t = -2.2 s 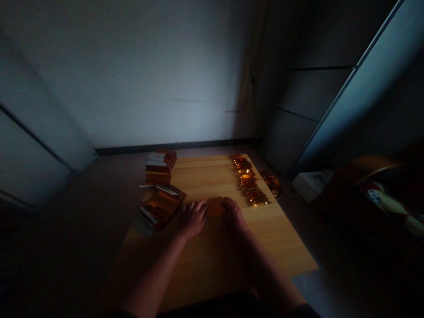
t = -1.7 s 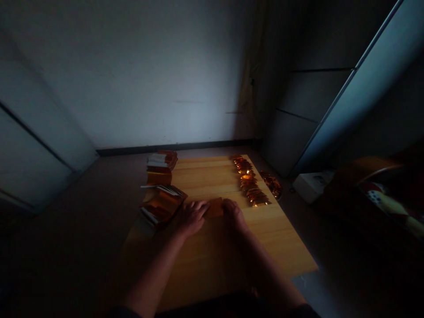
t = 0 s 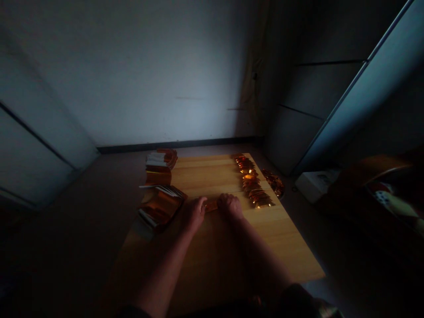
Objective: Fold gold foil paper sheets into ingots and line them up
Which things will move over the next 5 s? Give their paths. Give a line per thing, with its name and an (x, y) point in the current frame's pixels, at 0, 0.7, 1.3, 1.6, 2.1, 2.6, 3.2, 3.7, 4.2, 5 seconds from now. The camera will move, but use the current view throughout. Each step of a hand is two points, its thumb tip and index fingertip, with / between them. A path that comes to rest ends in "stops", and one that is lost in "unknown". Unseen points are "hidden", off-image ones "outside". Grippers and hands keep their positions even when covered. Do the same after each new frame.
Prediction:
left hand: (202, 206)/(207, 200) (205, 205)/(207, 208) (206, 214)/(210, 210) (207, 214)/(210, 211) (208, 214)/(210, 210) (204, 215)/(210, 210) (202, 212)/(205, 211) (201, 214)/(205, 210) (200, 211)/(204, 210) (200, 212)/(205, 206)
right hand: (221, 199)/(221, 202) (220, 201)/(220, 200) (222, 199)/(221, 201) (216, 203)/(221, 201) (222, 205)/(222, 201) (228, 204)/(222, 202) (224, 201)/(220, 200) (210, 206)/(216, 198) (214, 207)/(216, 199) (219, 205)/(215, 207)

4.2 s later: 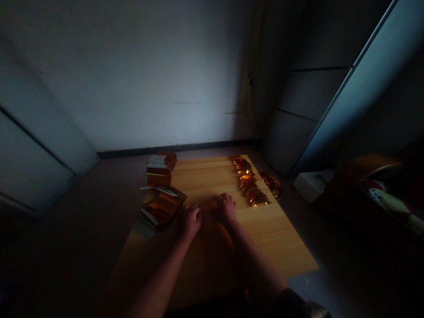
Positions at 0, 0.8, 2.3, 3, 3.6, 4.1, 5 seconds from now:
left hand: (199, 212)/(204, 211) (199, 213)/(205, 207) (207, 219)/(209, 214) (208, 216)/(209, 213) (204, 212)/(207, 214) stops
right hand: (214, 208)/(215, 200) (218, 206)/(215, 207) (223, 210)/(218, 199) (219, 216)/(218, 214) (221, 209)/(221, 210) (220, 207)/(221, 206) (223, 206)/(222, 206)

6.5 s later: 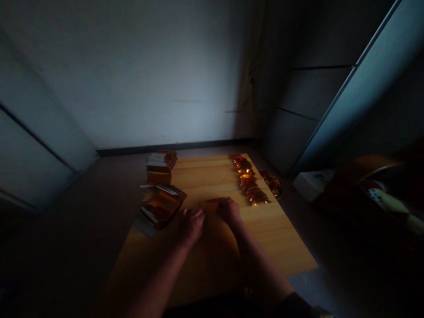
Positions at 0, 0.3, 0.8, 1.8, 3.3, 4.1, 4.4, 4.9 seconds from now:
gold foil paper sheet: (211, 205) (212, 206) (212, 206) (212, 205) (210, 208) (211, 210) (211, 212) (212, 214)
left hand: (201, 217)/(208, 215) (200, 217)/(207, 215) (202, 218)/(208, 215) (199, 216)/(207, 203) (202, 213)/(201, 198) (199, 216)/(203, 214) (196, 219)/(203, 218) (203, 221)/(204, 222)
right hand: (220, 208)/(219, 206) (224, 204)/(221, 206) (224, 203)/(221, 203) (223, 207)/(220, 203) (217, 210)/(218, 203) (220, 213)/(218, 215) (219, 217)/(217, 217) (220, 221)/(217, 219)

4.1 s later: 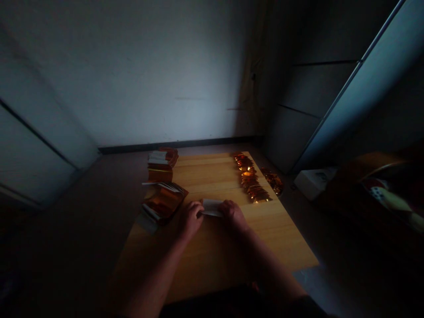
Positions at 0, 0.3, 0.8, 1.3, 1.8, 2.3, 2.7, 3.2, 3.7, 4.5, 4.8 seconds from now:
left hand: (200, 214)/(204, 211) (197, 216)/(204, 215) (204, 219)/(205, 219) (205, 216)/(210, 218) (207, 217)/(212, 215) (213, 223)/(214, 214) (213, 222)/(215, 214) (212, 221)/(214, 215) (208, 220)/(210, 220) (206, 220)/(210, 210) (207, 219)/(209, 213)
right hand: (221, 210)/(219, 212) (220, 214)/(218, 214) (221, 218)/(218, 217) (225, 206)/(220, 204) (226, 214)/(221, 211) (224, 219)/(219, 213) (226, 210)/(222, 204) (218, 203)/(217, 200) (216, 213)/(214, 212) stops

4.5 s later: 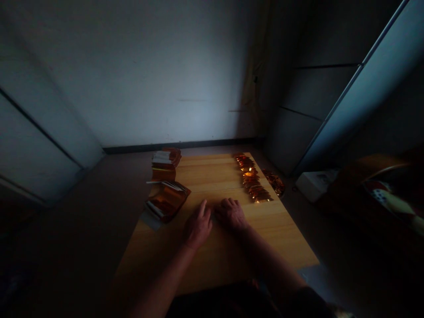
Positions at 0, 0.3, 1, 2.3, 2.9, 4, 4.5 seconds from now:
left hand: (208, 219)/(212, 210) (209, 219)/(211, 213) (208, 220)/(215, 213) (212, 218)/(216, 211) (210, 215)/(215, 212) (209, 222)/(215, 221) (211, 225)/(219, 219)
right hand: (215, 213)/(215, 208) (216, 213)/(215, 208) (227, 218)/(223, 213) (221, 209)/(220, 206) (223, 210)/(221, 204) (220, 211)/(220, 211) (222, 210)/(221, 210)

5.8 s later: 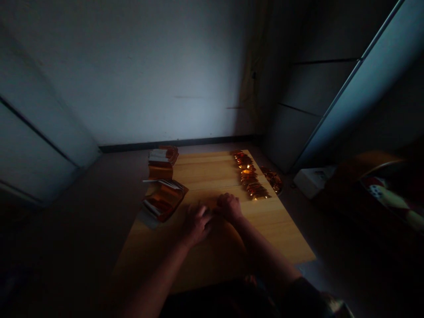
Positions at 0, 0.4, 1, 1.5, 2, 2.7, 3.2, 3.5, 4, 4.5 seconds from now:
left hand: (210, 223)/(215, 216) (210, 223)/(215, 217) (207, 210)/(209, 210) (206, 209)/(210, 209) (204, 212)/(210, 209) (206, 214)/(211, 212) (201, 221)/(212, 217) (201, 222)/(212, 218) (201, 223)/(211, 216) (204, 225)/(213, 214)

